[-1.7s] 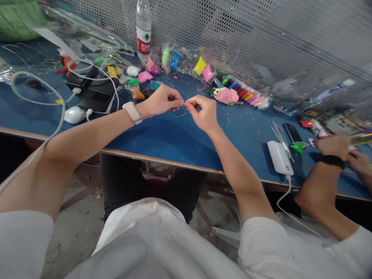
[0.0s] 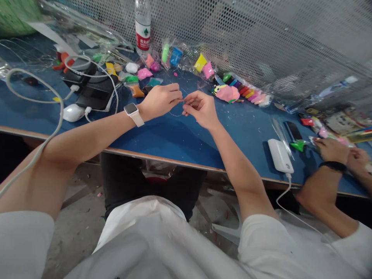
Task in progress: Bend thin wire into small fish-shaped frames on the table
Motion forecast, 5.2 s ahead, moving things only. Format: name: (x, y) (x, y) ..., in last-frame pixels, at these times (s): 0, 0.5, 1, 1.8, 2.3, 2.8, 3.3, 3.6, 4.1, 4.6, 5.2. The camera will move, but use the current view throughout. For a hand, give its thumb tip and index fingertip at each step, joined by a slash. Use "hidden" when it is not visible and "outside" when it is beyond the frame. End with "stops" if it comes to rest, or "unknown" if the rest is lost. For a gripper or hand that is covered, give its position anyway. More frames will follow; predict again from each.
left hand: (181, 100)/(178, 105) (181, 103)/(178, 105) (183, 98)/(181, 102) (186, 97)/(182, 101) (190, 96)/(181, 101) (189, 93)/(180, 98) (182, 95)/(180, 98) (181, 96)/(182, 97) (183, 96)/(184, 100) (183, 99)/(184, 98) (184, 106)/(182, 105)
right hand: (179, 107)/(185, 102) (179, 106)/(185, 100) (180, 105)/(185, 94) (181, 103)/(185, 101) (181, 102)/(187, 91) (179, 106)/(186, 91) (183, 98)/(184, 99) (185, 96)/(184, 100) (185, 99)/(185, 100) (187, 97)/(186, 99) (184, 101)/(183, 103)

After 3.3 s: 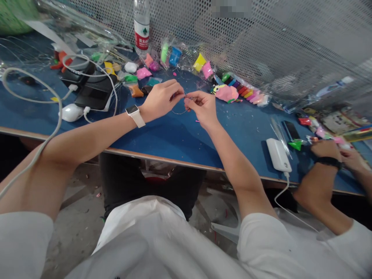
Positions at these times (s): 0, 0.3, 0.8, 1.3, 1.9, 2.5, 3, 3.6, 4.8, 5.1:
left hand: (182, 95)/(180, 98) (180, 95)/(181, 97) (183, 96)/(183, 99) (182, 99)/(184, 98) (184, 106)/(181, 105) (188, 99)/(182, 96) (183, 97)/(183, 100) (188, 102)/(183, 104) (183, 97)/(180, 100) (183, 97)/(181, 101)

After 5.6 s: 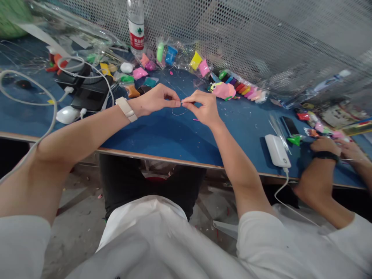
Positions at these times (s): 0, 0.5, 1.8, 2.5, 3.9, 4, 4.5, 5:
thin silver wire loop: (178, 109) (177, 101) (178, 105) (179, 120) (181, 124) stops
left hand: (182, 104)/(180, 107) (176, 94)/(174, 97) (179, 96)/(175, 99) (157, 94)/(163, 97) (156, 90)/(160, 96) (154, 88)/(160, 94) (168, 96)/(172, 98) (173, 119)/(172, 123)
right hand: (180, 105)/(181, 105) (181, 98)/(182, 94) (180, 97)/(182, 96) (179, 114)/(180, 113) (175, 105)/(173, 107) (174, 106)/(174, 109) (187, 110)/(185, 110) (189, 125)/(191, 124)

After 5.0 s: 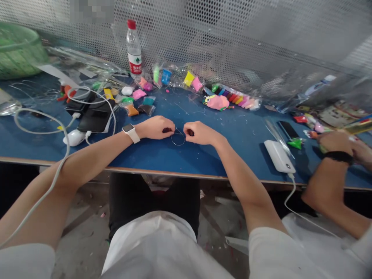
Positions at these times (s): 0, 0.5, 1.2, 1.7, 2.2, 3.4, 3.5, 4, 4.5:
thin silver wire loop: (178, 138) (179, 138) (180, 128) (178, 120) (181, 118) stops
left hand: (172, 133)/(171, 137) (171, 135)/(168, 138) (176, 129)/(176, 128) (179, 123)/(173, 123) (180, 121)/(176, 121) (177, 123)/(180, 120) (178, 122)/(178, 121) (176, 122)/(177, 124) (179, 124)/(175, 126)
right hand: (188, 138)/(189, 137) (178, 131)/(178, 131) (179, 118)/(182, 121) (182, 116)/(185, 117) (184, 114)/(189, 116) (188, 110)/(189, 112) (188, 110)/(188, 112) (187, 111)/(188, 114) (185, 111)/(187, 115)

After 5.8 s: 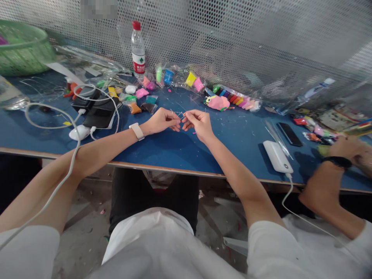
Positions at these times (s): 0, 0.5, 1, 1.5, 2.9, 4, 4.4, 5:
thin silver wire loop: (181, 119) (181, 119) (178, 121) (178, 124) (179, 127) (179, 129) (180, 127) (180, 126)
right hand: (185, 111)/(183, 116) (185, 111)/(187, 115) (183, 114)/(183, 119) (180, 116)/(181, 121) (179, 115)/(182, 121) (177, 117)/(182, 123) (177, 117)/(185, 119) (181, 119)/(178, 118)

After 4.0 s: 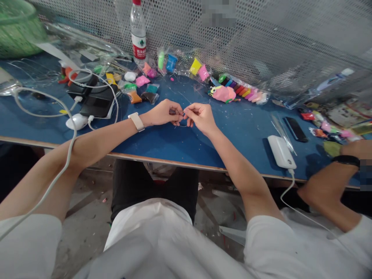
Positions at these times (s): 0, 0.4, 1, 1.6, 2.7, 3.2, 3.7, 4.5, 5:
right hand: (180, 107)/(185, 115) (180, 108)/(189, 110) (184, 110)/(181, 109) (181, 110)/(181, 112) (181, 107)/(183, 110) (180, 109)/(184, 110) (182, 116)/(183, 112) (184, 105)/(186, 108) (185, 108)/(184, 108)

